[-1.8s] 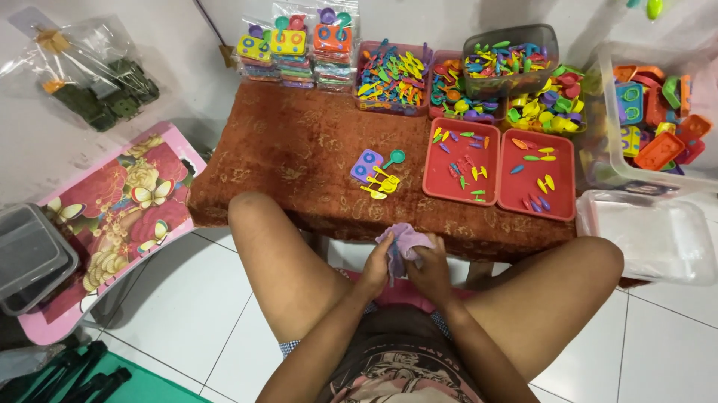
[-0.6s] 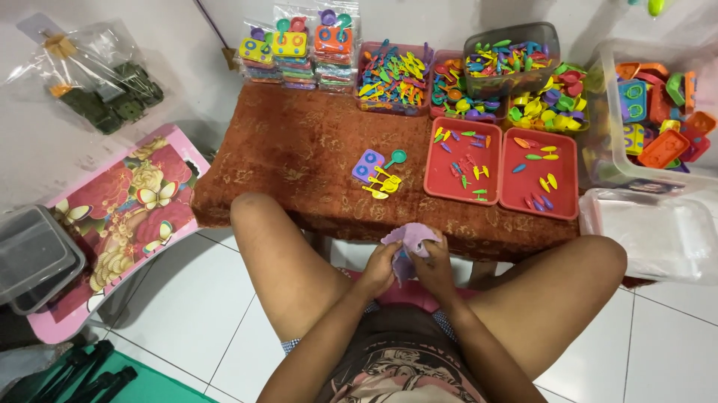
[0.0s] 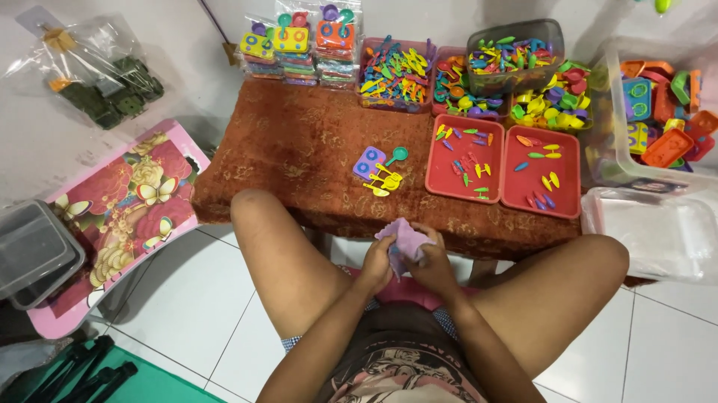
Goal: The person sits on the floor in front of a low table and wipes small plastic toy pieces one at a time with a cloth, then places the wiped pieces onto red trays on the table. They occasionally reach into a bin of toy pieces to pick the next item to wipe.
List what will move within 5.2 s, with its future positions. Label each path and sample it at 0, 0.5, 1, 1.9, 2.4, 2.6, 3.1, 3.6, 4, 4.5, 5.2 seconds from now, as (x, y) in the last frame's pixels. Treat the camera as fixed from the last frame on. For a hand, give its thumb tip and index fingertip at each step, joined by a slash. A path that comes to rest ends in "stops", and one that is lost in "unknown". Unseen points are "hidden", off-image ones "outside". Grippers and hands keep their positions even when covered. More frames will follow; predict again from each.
small blue plastic toy piece: (402, 257) hidden hidden hidden (400, 248) (405, 247) (404, 245) hidden hidden hidden (403, 238)
left hand: (394, 232)/(398, 237) (403, 234)/(403, 232) (407, 239)/(404, 232) (403, 240)/(402, 231) (397, 232)/(402, 235) (399, 237)/(403, 243) (399, 234)/(401, 241) (401, 232)/(403, 233) (406, 241)/(405, 236) stops
right hand: (400, 255)/(409, 253) (404, 246)/(411, 239) (413, 244)/(413, 241) (411, 244)/(410, 241) (409, 243)/(414, 244) (411, 243)/(412, 240) (408, 241)/(409, 238) (409, 250)/(413, 246) (415, 247)/(420, 252) (414, 245)/(416, 241) (422, 238)/(426, 236)

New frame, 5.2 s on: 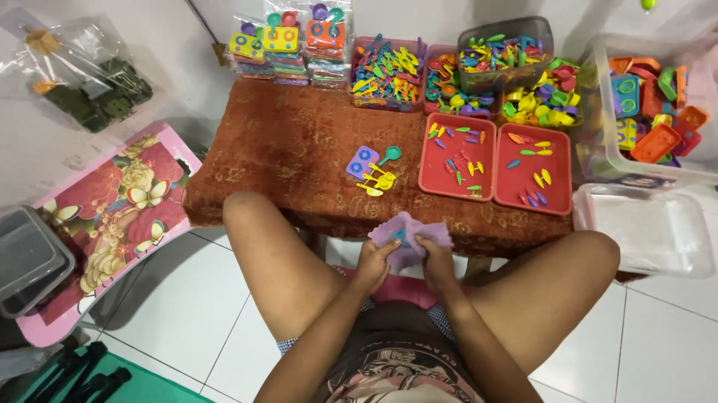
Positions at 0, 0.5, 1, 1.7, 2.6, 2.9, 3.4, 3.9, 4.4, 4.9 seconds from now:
purple cloth: (408, 237) (410, 229) (405, 230) (400, 245) (402, 239) (404, 240) (402, 242) (398, 245) stops
small blue plastic toy piece: (399, 237) (397, 248) (406, 237) (392, 191) (396, 187) stops
small red plastic toy piece: (462, 158) (462, 158) (462, 158) (462, 158) hidden hidden (413, 215) (404, 242) hidden hidden
left hand: (402, 240)/(401, 233) (391, 237)/(393, 239) (388, 234)/(384, 246) (392, 235)/(392, 232) (393, 238)/(400, 233) (389, 238)/(399, 232) (385, 220)/(392, 227) (390, 231)/(397, 233) stops
right hand: (418, 237)/(422, 235) (407, 250)/(397, 243) (409, 241)/(401, 239) (400, 188)/(393, 184) (456, 153)/(458, 151) (462, 151)/(460, 149) (425, 212)/(421, 208) (405, 243)/(402, 236) stops

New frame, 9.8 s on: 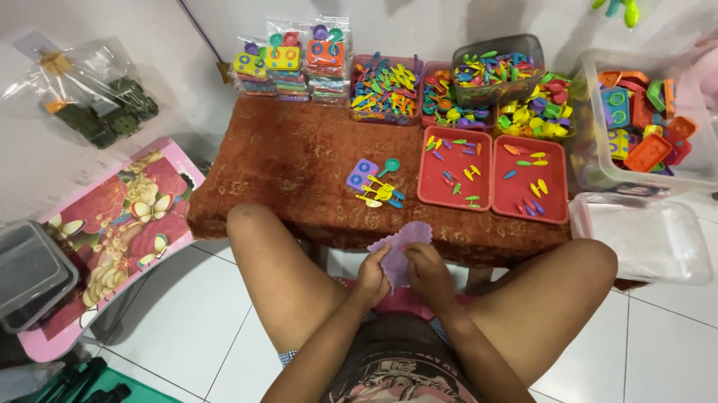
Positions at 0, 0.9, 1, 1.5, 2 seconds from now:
purple cloth: (398, 249) (398, 250) (400, 248) (378, 233) (323, 192)
small red plastic toy piece: hidden (421, 233) (423, 220) (406, 178) (406, 178)
left hand: (386, 241)/(395, 242) (389, 236)/(397, 239) (387, 235)/(395, 238) (358, 230)/(367, 222) (330, 203)/(296, 207)
right hand: (413, 261)/(403, 254) (423, 234)/(421, 229) (426, 222)/(426, 216) (448, 199)/(448, 188) (605, 230)/(601, 239)

